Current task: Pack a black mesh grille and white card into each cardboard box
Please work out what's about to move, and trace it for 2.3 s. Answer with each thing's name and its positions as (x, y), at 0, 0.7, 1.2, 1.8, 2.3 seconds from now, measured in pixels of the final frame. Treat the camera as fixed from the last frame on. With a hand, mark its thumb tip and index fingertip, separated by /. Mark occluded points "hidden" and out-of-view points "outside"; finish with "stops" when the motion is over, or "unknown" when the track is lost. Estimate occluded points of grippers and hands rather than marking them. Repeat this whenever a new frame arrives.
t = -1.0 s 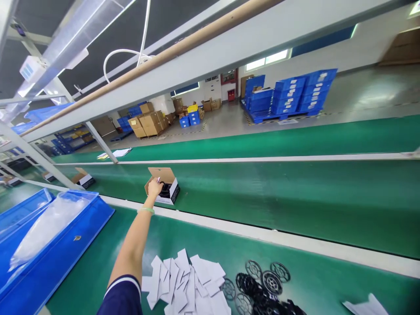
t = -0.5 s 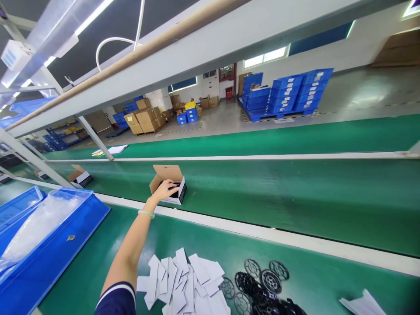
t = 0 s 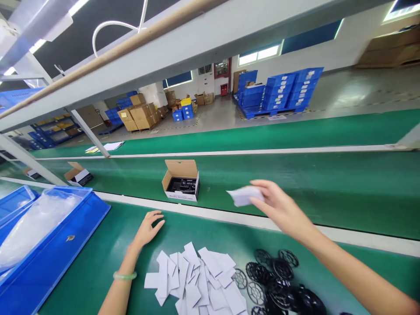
white wrapped packet: hidden (190, 188) (209, 188) stops
white card: hidden hidden hidden (194, 257) (180, 280)
left hand: (163, 221)/(165, 218) (160, 225)/(163, 222) (209, 263)/(223, 257) (197, 264)/(198, 254) (180, 260)/(182, 260)

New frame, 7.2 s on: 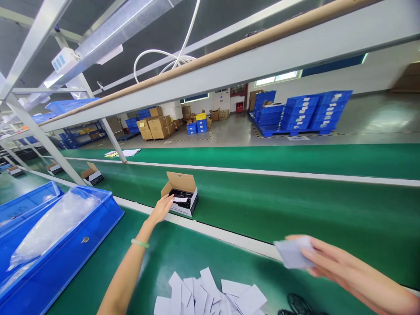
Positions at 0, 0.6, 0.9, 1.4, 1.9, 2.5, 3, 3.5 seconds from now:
white card: (180, 199) (187, 205) (187, 205) (208, 209) (258, 217) stops
white wrapped packet: (294, 253) (188, 191) (193, 199) (211, 200) stops
white card: hidden hidden hidden hidden hidden hidden (254, 286) outside
left hand: (172, 201)/(175, 197) (170, 227)/(173, 224) (170, 228)/(173, 224) (169, 227)/(171, 223) (239, 287)/(237, 274) (249, 291)/(249, 292) (264, 302)/(254, 284) outside
right hand: (288, 240)/(270, 236) (187, 190)/(187, 188) (193, 197)/(193, 197) (214, 210)/(214, 210) outside/(329, 308) outside outside outside

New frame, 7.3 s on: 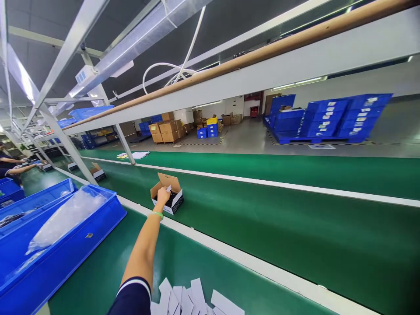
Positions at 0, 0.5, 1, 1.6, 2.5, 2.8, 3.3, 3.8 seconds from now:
white card: (169, 189) (194, 201) (227, 216) stops
white wrapped packet: hidden hidden (294, 244) (189, 203) (215, 210) stops
white card: hidden hidden hidden hidden hidden hidden (231, 293) outside
left hand: (171, 191)/(169, 191) (180, 202)/(181, 200) (168, 225)/(171, 220) (171, 230)/(174, 225) (223, 302)/(236, 312) (223, 283)/(224, 291) (220, 291)/(226, 300) outside

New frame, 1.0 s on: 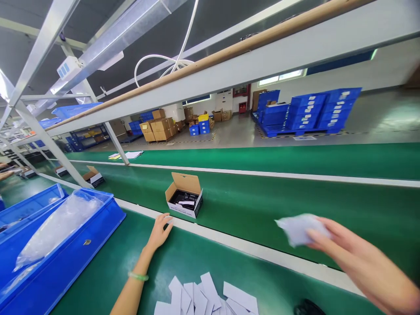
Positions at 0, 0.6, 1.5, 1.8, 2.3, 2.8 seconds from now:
white wrapped packet: (301, 229) (190, 200) (219, 204) stops
white card: hidden hidden hidden hidden (242, 284) outside
left hand: (171, 223)/(174, 218) (175, 228)/(177, 223) (236, 294)/(249, 303) (235, 276)/(237, 283) (232, 284)/(238, 292) outside
right hand: (299, 223)/(292, 219) (191, 197)/(192, 196) outside outside outside unknown

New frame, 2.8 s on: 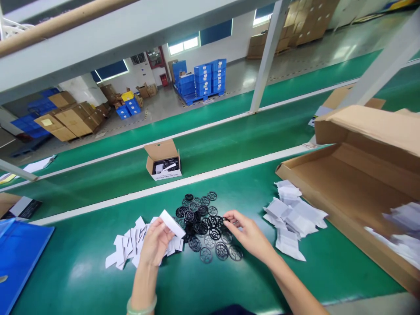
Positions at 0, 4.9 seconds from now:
white card: (172, 223) (97, 183)
left hand: (167, 222)/(166, 218) (100, 185)/(98, 184)

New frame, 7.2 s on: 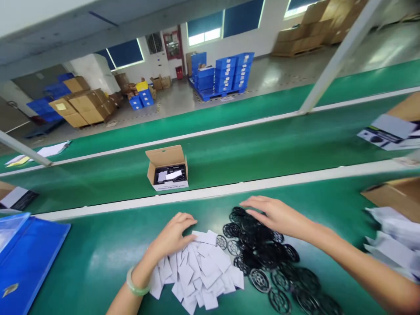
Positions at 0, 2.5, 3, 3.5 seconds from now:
white wrapped packet: hidden (350, 279) (311, 261) (282, 248)
right hand: (250, 212)/(239, 210) (379, 302)/(354, 273) unknown

